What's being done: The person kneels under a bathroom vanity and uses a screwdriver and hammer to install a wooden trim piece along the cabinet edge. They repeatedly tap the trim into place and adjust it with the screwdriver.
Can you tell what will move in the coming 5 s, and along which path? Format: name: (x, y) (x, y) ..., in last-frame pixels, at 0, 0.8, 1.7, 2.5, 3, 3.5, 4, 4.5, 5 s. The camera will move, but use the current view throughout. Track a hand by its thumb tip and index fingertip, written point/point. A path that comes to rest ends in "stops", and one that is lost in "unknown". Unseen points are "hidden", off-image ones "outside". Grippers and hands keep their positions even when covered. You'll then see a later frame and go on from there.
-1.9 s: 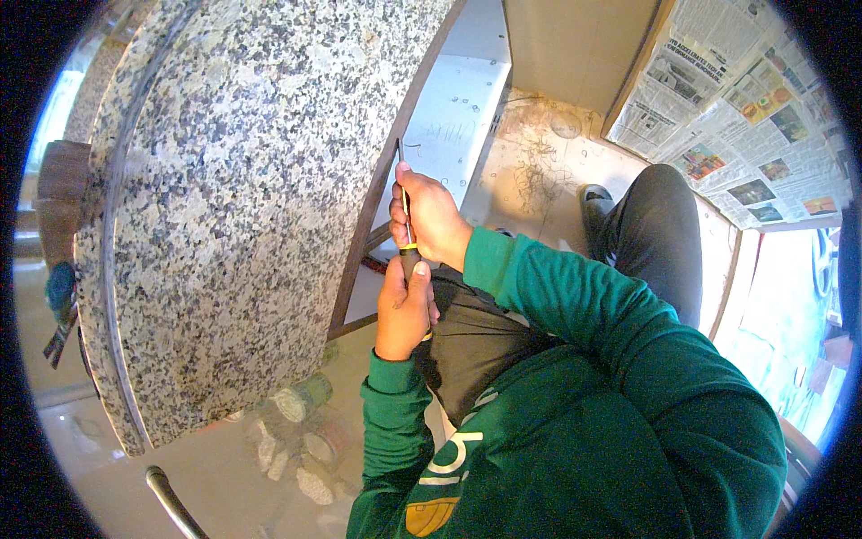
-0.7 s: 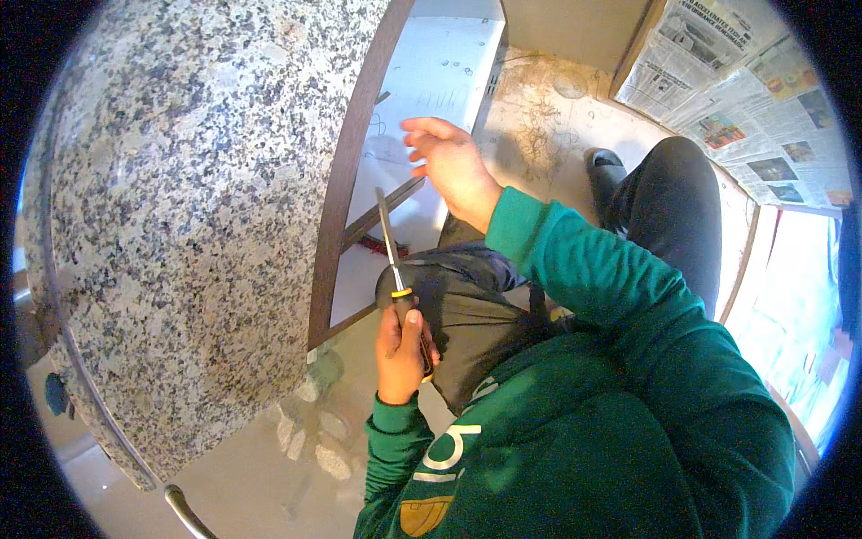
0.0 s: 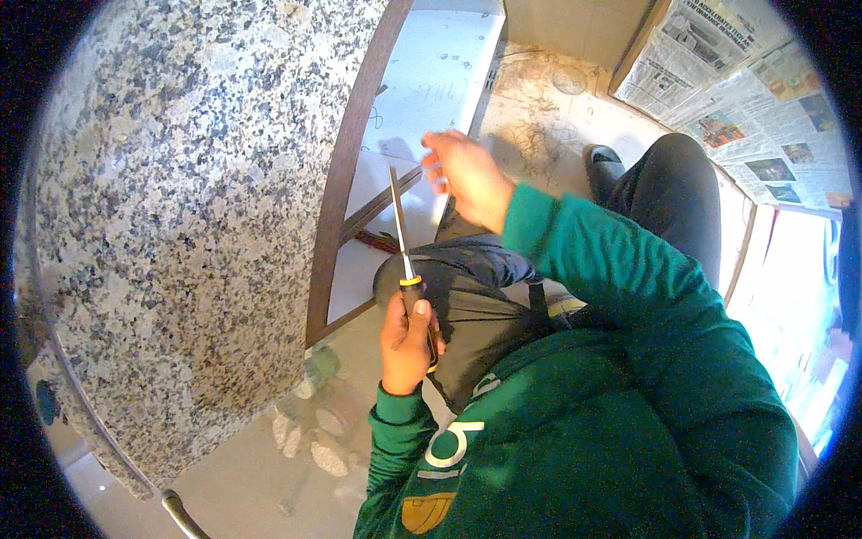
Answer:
black and yellow handled screwdriver/chisel: (411, 282) (395, 242) (402, 240) (395, 237) (396, 227) (396, 214) (405, 171) (398, 220) (400, 221)
left hand: (420, 298)/(424, 288) (411, 259)/(413, 263) (419, 256)/(421, 258) (413, 252)/(414, 255) (413, 244)/(414, 248) (412, 228)/(416, 230) (422, 190)/(427, 196) (417, 234)/(418, 240) (419, 236)/(420, 241)
right hand: (419, 133)/(411, 151) (375, 145)/(371, 183) (377, 142)/(378, 183) (375, 140)/(375, 178) (377, 131)/(376, 170) (382, 116)/(378, 155) (398, 78)/(393, 115) (381, 122)/(380, 161) (382, 124)/(383, 165)

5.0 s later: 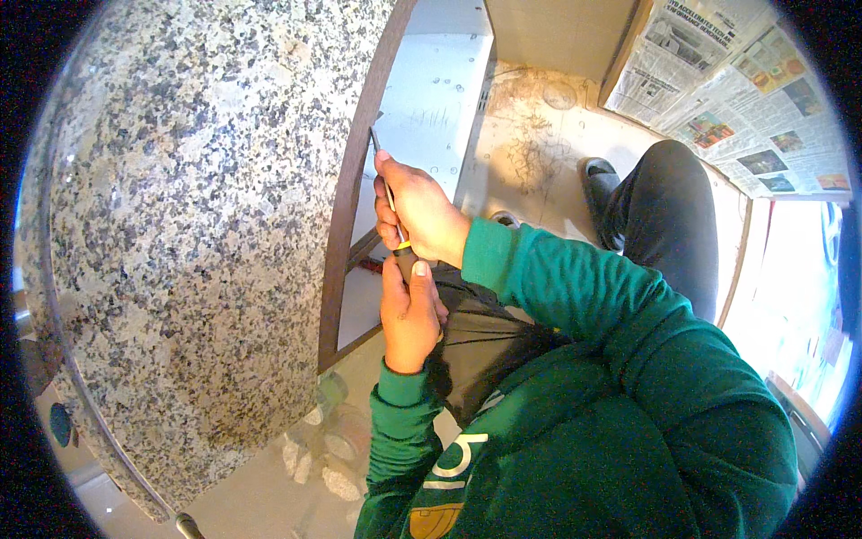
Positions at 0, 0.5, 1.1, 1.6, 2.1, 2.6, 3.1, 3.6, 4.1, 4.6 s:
black and yellow handled screwdriver/chisel: (403, 248) (403, 233) (402, 230) (403, 233) (403, 204) (404, 223) (406, 212) (409, 218) (407, 220) (440, 240)
left hand: (421, 261)/(423, 266) (423, 249)/(424, 255) (420, 246)/(423, 252) (419, 243)/(422, 251) (418, 227)/(422, 231) (422, 235)/(426, 241) (423, 229)/(427, 235) (426, 233)/(429, 238) (425, 227)/(427, 232) (453, 250)/(460, 258)
right hand: (381, 154)/(383, 195) (383, 143)/(385, 182) (382, 138)/(384, 180) (381, 135)/(379, 173) (387, 114)/(386, 153) (381, 126)/(384, 167) (386, 122)/(387, 161) (386, 124)/(391, 167) (382, 124)/(384, 164) (444, 129)/(441, 135)

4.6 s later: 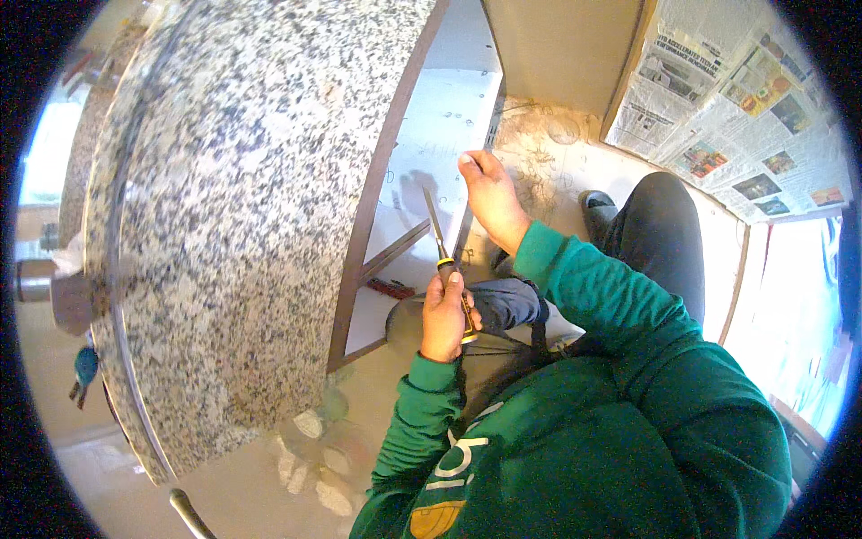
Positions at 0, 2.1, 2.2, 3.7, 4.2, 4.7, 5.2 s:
claw hammer with teal handle: (85, 371) (663, 51) (647, 107) (444, 205) (446, 206) (452, 194) (457, 184)
left hand: (456, 272)/(462, 280) (469, 257)/(472, 263) stops
right hand: (452, 163)/(449, 168) outside (635, 33)/(589, 32) (425, 190)/(419, 194) (429, 194)/(430, 200) (432, 176)/(433, 180) (433, 166)/(434, 170)

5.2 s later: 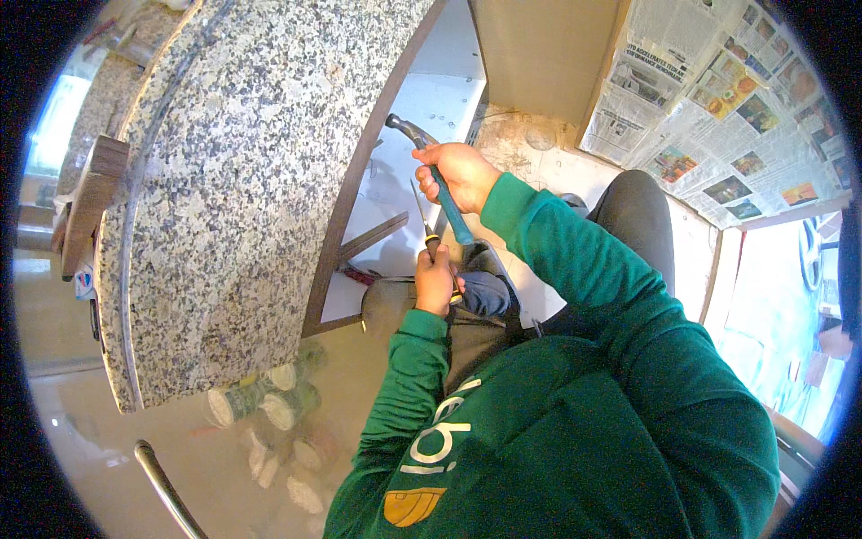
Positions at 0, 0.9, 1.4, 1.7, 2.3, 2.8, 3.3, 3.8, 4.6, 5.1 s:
claw hammer with teal handle: (435, 172) (444, 148) (524, 94) outside hidden hidden (48, 301) (62, 299) (71, 308) (71, 308)
left hand: (442, 243)/(445, 253) (444, 244)/(449, 253) (453, 237)/(454, 246) (452, 235)/(453, 243) (450, 236)/(452, 244) (455, 232)/(456, 237) (454, 230)/(455, 233) (454, 231)/(453, 230) (446, 237)/(449, 245) (446, 242)/(450, 249)
right hand: (414, 154)/(415, 158) (427, 135)/(428, 138) (516, 70)/(497, 67) outside unknown

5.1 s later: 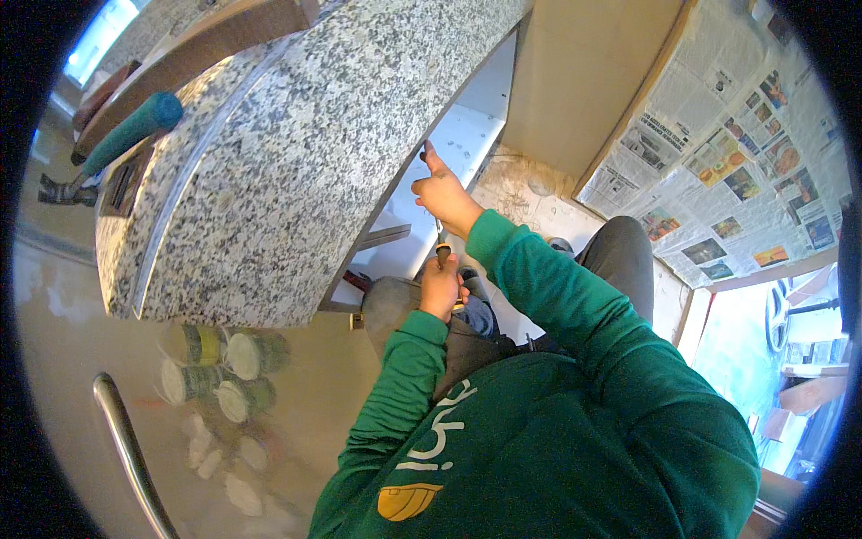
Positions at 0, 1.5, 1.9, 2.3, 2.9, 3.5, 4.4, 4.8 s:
black and yellow handled screwdriver/chisel: (443, 247) (419, 240) (415, 239) (410, 238) (411, 246) (415, 242) (409, 241) (408, 237)
left hand: (453, 255)/(454, 263) (431, 252)/(432, 260) (425, 252)/(426, 259) (419, 252)/(422, 256) (410, 254)/(417, 248) (409, 269)/(420, 261) (424, 256)/(402, 228) (424, 252)/(405, 226)
right hand: (415, 186)/(426, 145) (411, 185)/(415, 171) (410, 182)/(412, 167) (409, 181)/(413, 163) (404, 183)/(414, 161) (415, 205)/(435, 161) (408, 182)/(412, 159) (407, 179)/(412, 158)

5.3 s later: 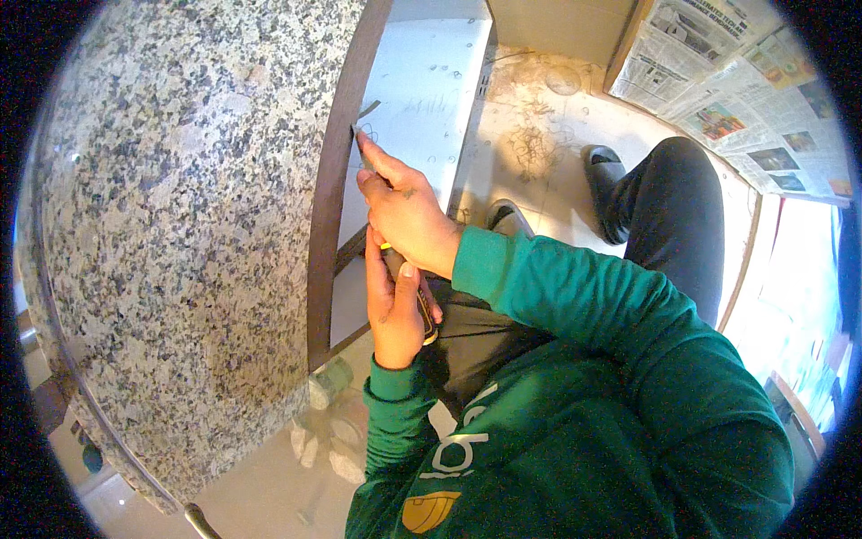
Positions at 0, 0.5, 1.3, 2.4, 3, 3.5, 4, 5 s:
black and yellow handled screwdriver/chisel: (388, 249) (387, 254) (388, 248) (422, 195) (449, 240) (443, 235) (432, 176) (441, 229)
left hand: (410, 269)/(377, 229) (408, 270)/(375, 230) (408, 264)/(379, 225) (433, 222)/(404, 185) (466, 248)/(463, 230) (452, 239)/(457, 230) (454, 213)/(458, 215) (464, 220)/(457, 206)
right hand: (360, 177)/(359, 143) (360, 181)/(360, 144) (360, 181)/(359, 144) (414, 127)/(433, 105) (359, 178)/(367, 131) (517, 96)/(517, 91) (692, 189)/(702, 157) (678, 184)/(692, 162)

